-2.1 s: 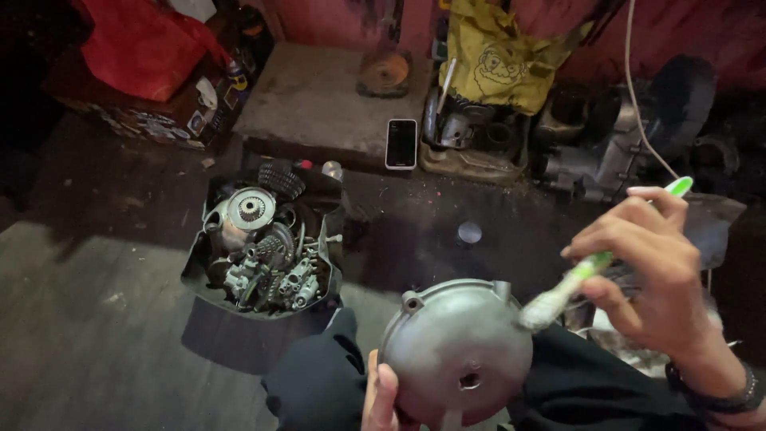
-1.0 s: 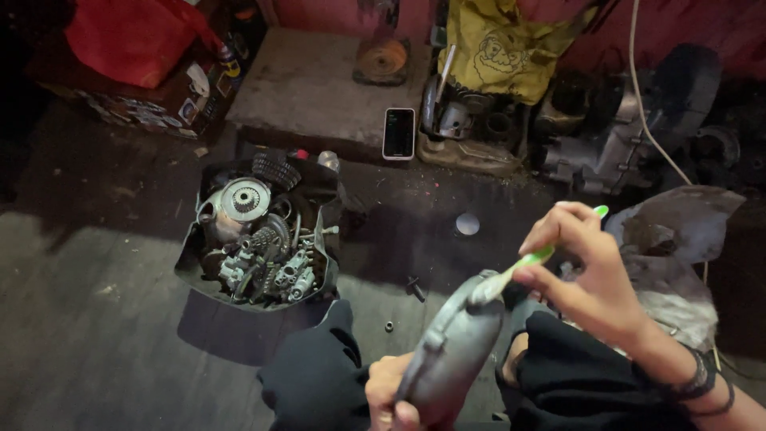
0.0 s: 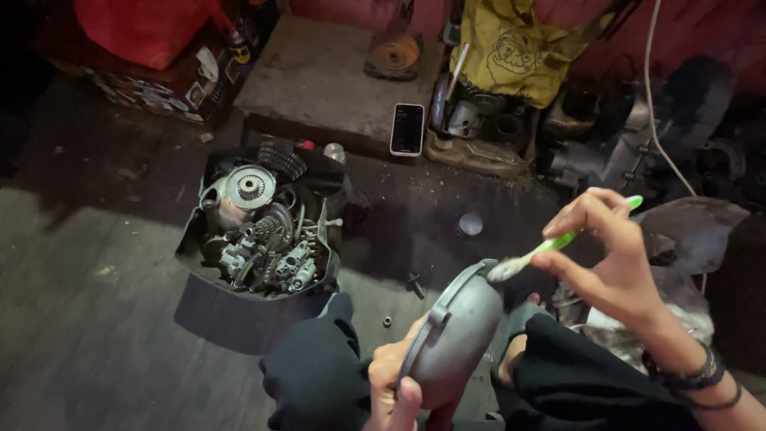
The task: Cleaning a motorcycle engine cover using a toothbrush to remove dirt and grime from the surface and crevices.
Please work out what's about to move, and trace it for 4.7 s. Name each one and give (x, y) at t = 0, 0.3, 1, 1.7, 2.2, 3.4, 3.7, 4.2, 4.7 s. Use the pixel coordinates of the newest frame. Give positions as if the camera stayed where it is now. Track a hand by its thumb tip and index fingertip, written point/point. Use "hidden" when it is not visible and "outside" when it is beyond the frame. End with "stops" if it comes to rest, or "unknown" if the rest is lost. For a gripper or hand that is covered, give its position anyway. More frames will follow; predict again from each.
round silver engine cover: (455, 339) (460, 343) (419, 327) (381, 308) (386, 300) (429, 296) (419, 294) (413, 298) (425, 309)
green and white toothbrush: (558, 242) (547, 254) (550, 277) (539, 293) (537, 303) (531, 263) (545, 281) (561, 291) (537, 288)
left hand: (413, 383)/(447, 395) (415, 396)/(442, 394) (320, 359)/(368, 318) (308, 333)/(354, 297) (301, 318)/(347, 289) (347, 306)/(396, 287) (333, 308)/(386, 284) (323, 312)/(377, 283) (326, 323)/(382, 293)
right hand: (534, 264)/(553, 246) (526, 275)/(541, 257) (532, 282)/(554, 285) (531, 282)/(552, 281) (511, 319)/(536, 308) (523, 288)/(532, 284) (540, 298)/(547, 284) (551, 316)/(559, 300) (540, 303)/(546, 291)

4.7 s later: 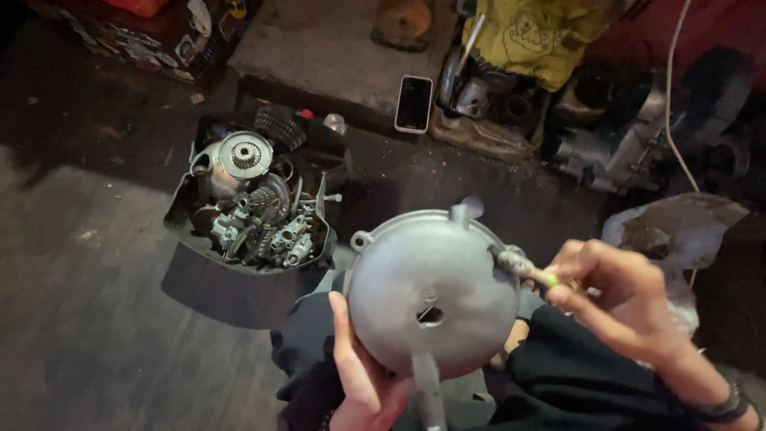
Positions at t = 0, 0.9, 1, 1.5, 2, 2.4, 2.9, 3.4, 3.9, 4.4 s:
round silver engine cover: (432, 295) (423, 290) (421, 289) (447, 301) (459, 306) (462, 311) (459, 308) (463, 315) (473, 324) (474, 337)
green and white toothbrush: (554, 283) (543, 293) (512, 339) (547, 318) (553, 283) (548, 320) (601, 264) (567, 278) (575, 292) (600, 287)
left hand: (329, 302)/(387, 274) (331, 308)/(388, 286) (333, 307)/(388, 284) (359, 322)/(415, 298) (410, 316)/(423, 341) (451, 330)/(458, 341) (461, 327)/(443, 355) (458, 331)/(440, 359) (432, 346)/(428, 373) (395, 352)/(436, 369)
right hand: (556, 298)/(564, 286) (533, 308)/(537, 301) (512, 342)/(519, 331) (539, 323)/(552, 313) (538, 309)/(552, 305) (545, 331)/(555, 322) (583, 287)/(593, 277) (559, 298)/(568, 285) (565, 300)/(587, 295) (589, 298)/(598, 286)

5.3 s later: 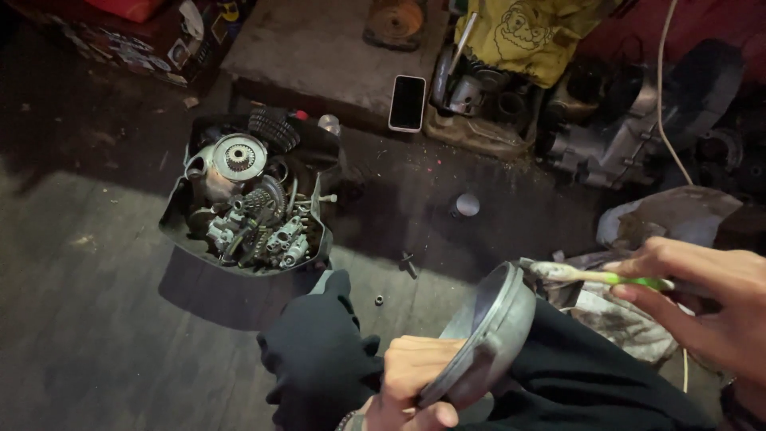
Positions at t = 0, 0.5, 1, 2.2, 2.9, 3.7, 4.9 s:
round silver engine cover: (482, 335) (475, 342) (459, 330) (411, 287) (419, 269) (448, 283) (448, 292)
green and white toothbrush: (634, 281) (636, 260) (610, 276) (560, 299) (608, 240) (532, 290) (540, 306)
left hand: (455, 417)/(474, 381) (415, 398)/(419, 392) (351, 350)/(421, 344) (314, 300)/(369, 271) (345, 287)/(393, 262) (389, 290)/(428, 278) (398, 298)/(430, 301)
right hand: (616, 294)/(626, 284) (632, 273)/(622, 249) (608, 295)/(606, 277) (546, 319)/(562, 311) (580, 265)/(581, 244) (524, 302)/(525, 297) (531, 317)/(532, 307)

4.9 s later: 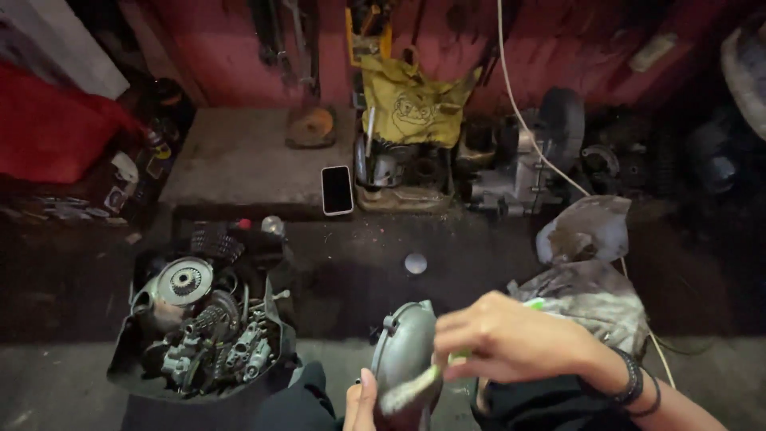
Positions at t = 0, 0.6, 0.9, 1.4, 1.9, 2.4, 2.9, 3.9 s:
round silver engine cover: (405, 359) (413, 363) (401, 362) (384, 354) (377, 355) (371, 351) (350, 341) (456, 344)
green and white toothbrush: (460, 357) (465, 287) (460, 288) (463, 358) (479, 310) (463, 358) (489, 350) (512, 259)
left hand: (357, 381)/(391, 373) (354, 373)/(391, 359) (334, 375)/(384, 347) (306, 380)/(352, 350) (301, 382)/(348, 351) (293, 383)/(340, 348) (280, 385)/(321, 345) (378, 380)/(367, 325)
right hand: (455, 370)/(453, 360) (454, 320)/(447, 311) (449, 325)/(436, 313) (452, 376)/(455, 365) (471, 331)/(470, 321) (456, 383)/(461, 372) (484, 414)/(483, 366) (478, 274)/(470, 285)

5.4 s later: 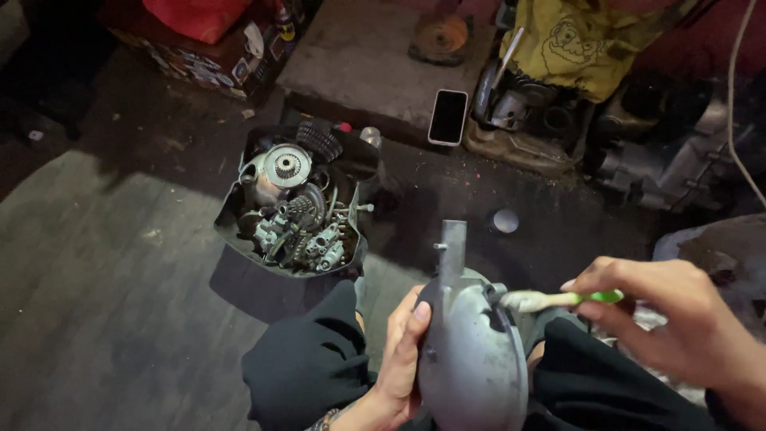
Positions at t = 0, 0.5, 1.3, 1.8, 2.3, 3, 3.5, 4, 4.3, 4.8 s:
round silver engine cover: (470, 353) (478, 336) (488, 374) (492, 376) (494, 372) (486, 341) (479, 322) (489, 344) (486, 346) (479, 348)
green and white toothbrush: (598, 297) (635, 270) (636, 301) (589, 317) (602, 279) (615, 283) (604, 305) (597, 328) (591, 336) (613, 325)
left hand: (425, 309)/(463, 288) (447, 330)/(429, 285) (465, 373)/(454, 315) (467, 371)/(458, 315) (458, 349)/(460, 308) (445, 321)/(447, 288) (427, 301)/(439, 276) (455, 329)/(461, 300) (454, 328)/(460, 301) (449, 329)/(454, 300)
right hand: (585, 315)/(581, 295) (614, 305)/(602, 279) (622, 347)/(603, 336) (587, 355)/(582, 348) (596, 315)/(589, 300) (600, 301)/(597, 281) (581, 322)/(567, 305) (581, 345)/(581, 332) (578, 347)/(580, 337) (597, 353)/(593, 341)

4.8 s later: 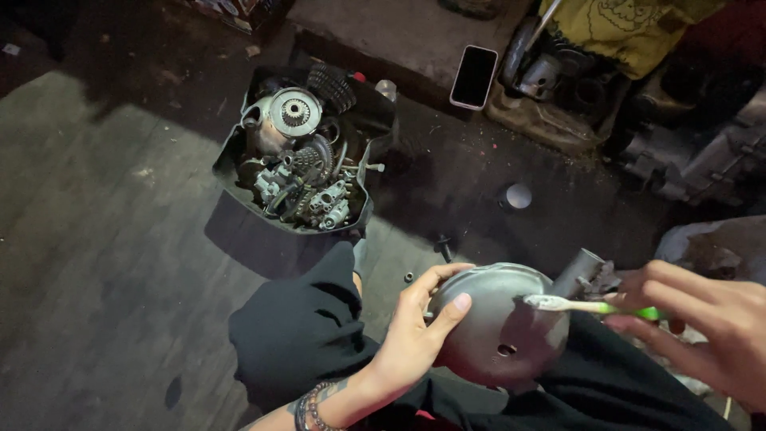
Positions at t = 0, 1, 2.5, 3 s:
round silver engine cover: (498, 324) (523, 288) (468, 303) (467, 304)
green and white toothbrush: (640, 312) (677, 313) (628, 297) (622, 332)
left hand: (467, 303)/(474, 273) (482, 305)/(463, 246) (416, 296)/(463, 287) (415, 298)/(460, 288)
right hand: (618, 338)/(616, 326) (585, 317)/(595, 277) (607, 317)/(585, 294) (606, 346)/(583, 320)

